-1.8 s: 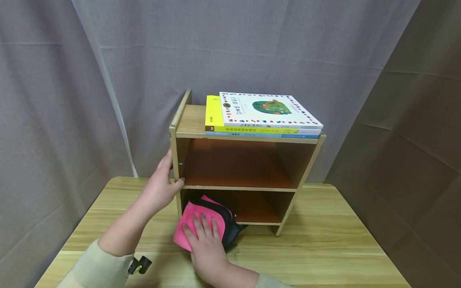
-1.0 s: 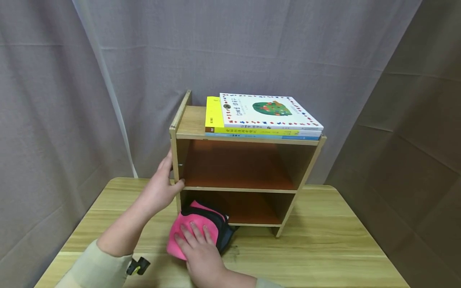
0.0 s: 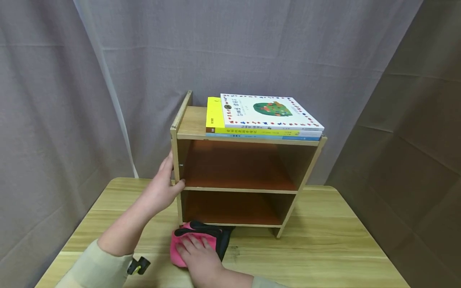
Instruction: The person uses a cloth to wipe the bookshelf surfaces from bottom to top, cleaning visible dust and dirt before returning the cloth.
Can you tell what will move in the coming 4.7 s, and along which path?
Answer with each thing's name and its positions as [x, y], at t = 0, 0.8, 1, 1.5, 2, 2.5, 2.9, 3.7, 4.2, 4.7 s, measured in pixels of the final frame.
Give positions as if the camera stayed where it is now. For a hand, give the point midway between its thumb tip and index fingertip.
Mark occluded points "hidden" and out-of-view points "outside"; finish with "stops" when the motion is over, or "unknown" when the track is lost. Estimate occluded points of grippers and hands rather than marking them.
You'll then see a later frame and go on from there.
pink and black cloth: [198, 243] [198, 247] [198, 247] [198, 247] [198, 248] [201, 244] [205, 240] [222, 215] [234, 212] [247, 209]
right hand: [187, 261] [196, 261] [198, 259] [196, 255] [200, 252] [213, 245] [220, 241] [236, 219] [244, 218] [256, 215]

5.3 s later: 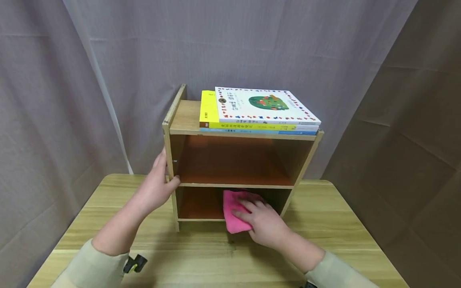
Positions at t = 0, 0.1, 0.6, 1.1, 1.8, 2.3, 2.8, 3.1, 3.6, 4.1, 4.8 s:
pink and black cloth: [241, 210] [241, 211] [242, 212] [245, 209] [262, 204] [269, 204] [269, 205] [269, 204] [269, 205] [267, 206] [262, 209]
right hand: [248, 215] [248, 217] [253, 215] [257, 212] [275, 211] [283, 214] [278, 209] [272, 212] [268, 212] [266, 214] [260, 217]

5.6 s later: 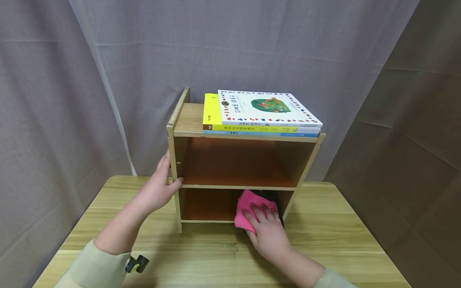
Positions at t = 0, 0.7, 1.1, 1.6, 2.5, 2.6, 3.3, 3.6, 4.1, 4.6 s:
pink and black cloth: [256, 211] [245, 211] [241, 211] [234, 212] [221, 212] [219, 213] [210, 213] [205, 213] stops
right hand: [252, 219] [242, 220] [236, 221] [230, 221] [217, 223] [215, 223] [205, 225] [200, 225] [195, 225] [195, 225]

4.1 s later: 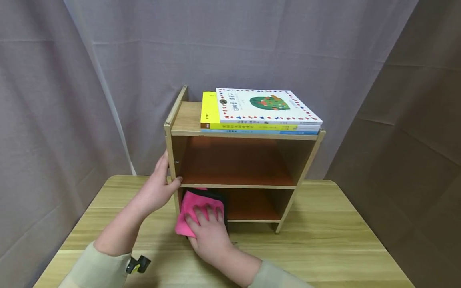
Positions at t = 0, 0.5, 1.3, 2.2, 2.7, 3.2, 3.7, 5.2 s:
pink and black cloth: [201, 213] [201, 213] [201, 213] [201, 211] [197, 206] [192, 206] [181, 205] [184, 209]
left hand: [187, 160] [187, 153] [183, 122] stops
right hand: [194, 224] [195, 224] [196, 224] [198, 222] [202, 205] [198, 200] [185, 205] [188, 217]

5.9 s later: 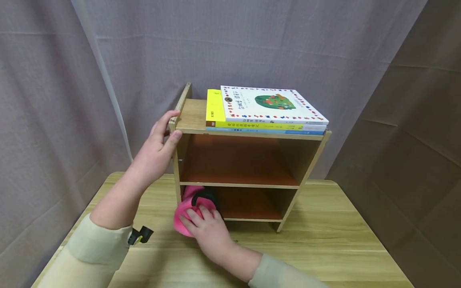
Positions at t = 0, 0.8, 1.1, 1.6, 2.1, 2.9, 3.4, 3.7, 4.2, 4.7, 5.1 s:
pink and black cloth: [195, 210] [198, 210] [199, 210] [208, 216] [218, 217] [234, 196] [250, 172] [260, 163] [268, 158] [279, 158] [285, 161]
right hand: [197, 222] [202, 224] [206, 222] [216, 224] [226, 227] [243, 210] [258, 185] [267, 176] [277, 166] [291, 167] [300, 170]

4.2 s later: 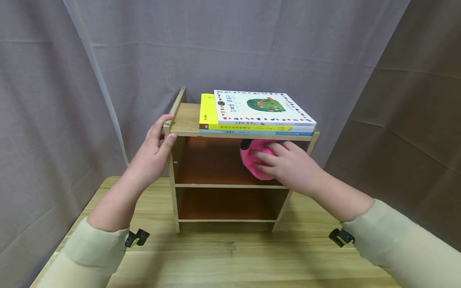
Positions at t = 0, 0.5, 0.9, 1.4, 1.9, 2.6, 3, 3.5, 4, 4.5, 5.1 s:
pink and black cloth: [261, 158] [271, 159] [277, 162] [276, 163] [277, 164] [275, 165] [272, 168] [268, 172] [267, 172] [263, 171] [250, 172]
right hand: [269, 167] [283, 167] [291, 169] [286, 173] [278, 175] [271, 175] [266, 178] [258, 182] [255, 179] [251, 177] [239, 179]

